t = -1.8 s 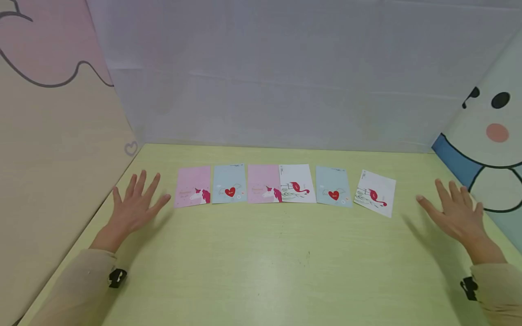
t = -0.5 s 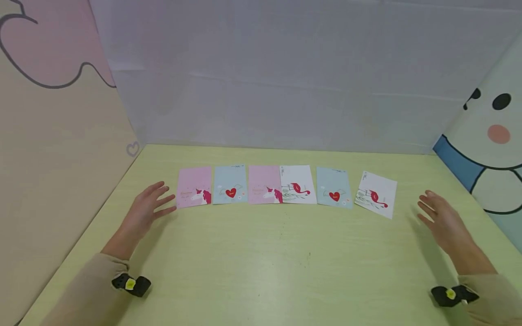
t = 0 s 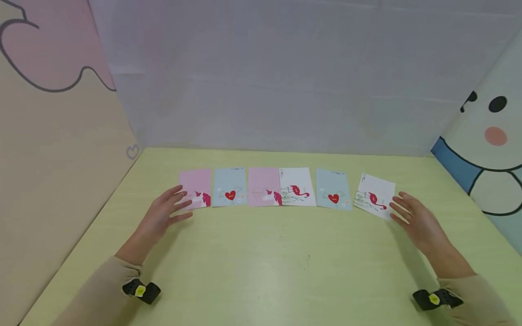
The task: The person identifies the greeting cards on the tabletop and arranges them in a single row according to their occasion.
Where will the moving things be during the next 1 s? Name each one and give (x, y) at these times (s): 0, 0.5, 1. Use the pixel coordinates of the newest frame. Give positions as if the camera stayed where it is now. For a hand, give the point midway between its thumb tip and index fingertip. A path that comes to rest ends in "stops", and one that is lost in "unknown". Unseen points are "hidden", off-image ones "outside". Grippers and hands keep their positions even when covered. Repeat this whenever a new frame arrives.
left hand: (180, 190) (192, 191) (205, 194)
right hand: (401, 192) (376, 192) (353, 193)

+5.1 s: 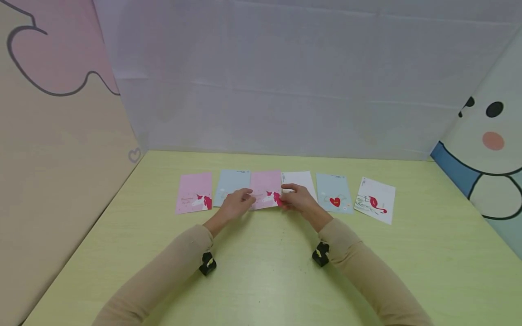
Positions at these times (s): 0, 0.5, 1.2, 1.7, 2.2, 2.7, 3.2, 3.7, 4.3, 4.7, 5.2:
pink unicorn greeting card: (266, 190) (267, 189) (263, 193) (253, 197) (240, 204) (228, 215) (217, 223) (205, 231) (193, 241) (188, 246) (185, 245)
left hand: (253, 195) (249, 193) (244, 197) (233, 201) (220, 209) (207, 219) (196, 227) (182, 234) (172, 244) (167, 249) (165, 250)
right hand: (279, 191) (281, 192) (279, 198) (271, 203) (260, 210) (249, 221) (239, 228) (226, 235) (214, 246) (208, 249) (204, 249)

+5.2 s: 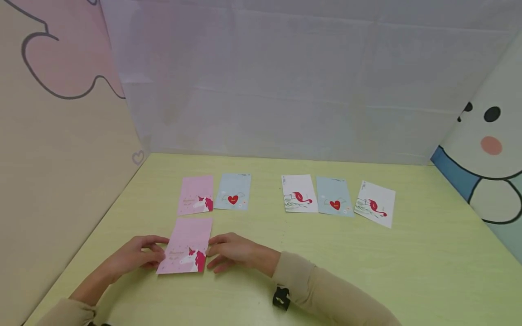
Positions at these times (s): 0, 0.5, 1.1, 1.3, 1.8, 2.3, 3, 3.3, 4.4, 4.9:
left hand: (167, 250) (166, 249) (165, 249) (165, 243) (170, 218) (170, 205) (173, 201) stops
right hand: (204, 249) (204, 249) (205, 248) (209, 238) (229, 207) (234, 195) (218, 201) (214, 203) (203, 201) (200, 201)

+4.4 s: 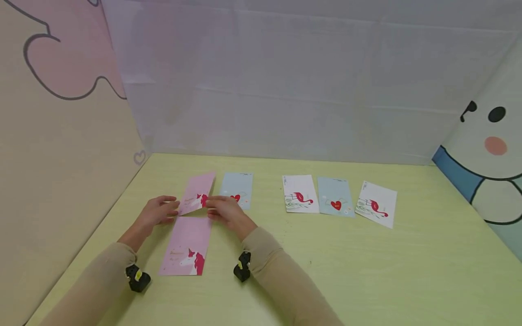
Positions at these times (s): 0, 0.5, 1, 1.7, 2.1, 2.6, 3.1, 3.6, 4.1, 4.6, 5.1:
pink unicorn greeting card: (197, 194) (197, 192) (199, 191) (207, 189) (218, 192) (227, 200) (231, 208) (233, 218) (233, 230) (231, 241) (231, 246)
left hand: (176, 201) (178, 201) (179, 200) (188, 197) (198, 198) (207, 205) (211, 212) (212, 220) (212, 227) (213, 237) (212, 242)
right hand: (204, 201) (201, 201) (205, 202) (220, 206) (233, 208) (245, 205) (251, 207) (253, 217) (253, 229) (252, 239) (250, 242)

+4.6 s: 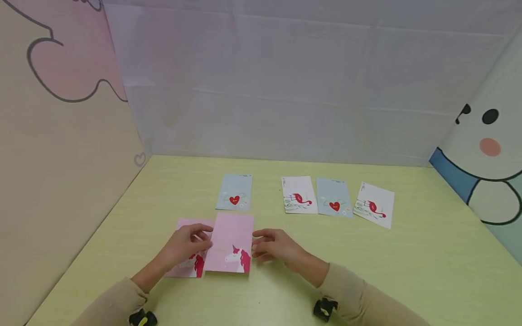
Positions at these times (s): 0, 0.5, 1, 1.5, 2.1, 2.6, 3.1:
left hand: (212, 238) (211, 243) (211, 243) (210, 240) (214, 213) (214, 201) (214, 195)
right hand: (251, 240) (250, 243) (248, 243) (250, 237) (277, 200) (290, 189) (290, 186)

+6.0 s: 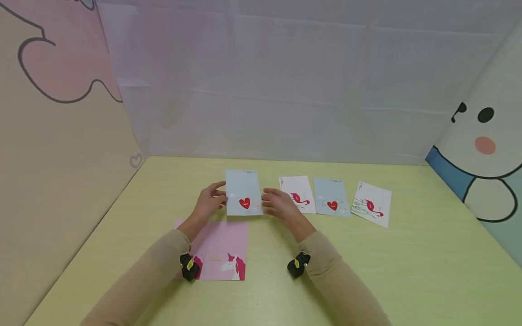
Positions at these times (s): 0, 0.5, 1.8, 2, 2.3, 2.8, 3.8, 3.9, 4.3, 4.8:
blue greeting card with red heart: (244, 193) (255, 193) (273, 207) (275, 209) (278, 214) (279, 226) (279, 246) (279, 247) stops
left hand: (224, 190) (235, 189) (251, 200) (253, 204) (255, 209) (258, 219) (259, 239) (258, 241) stops
right hand: (262, 193) (272, 193) (292, 206) (294, 208) (297, 214) (299, 226) (297, 240) (296, 240) (295, 242) (292, 244)

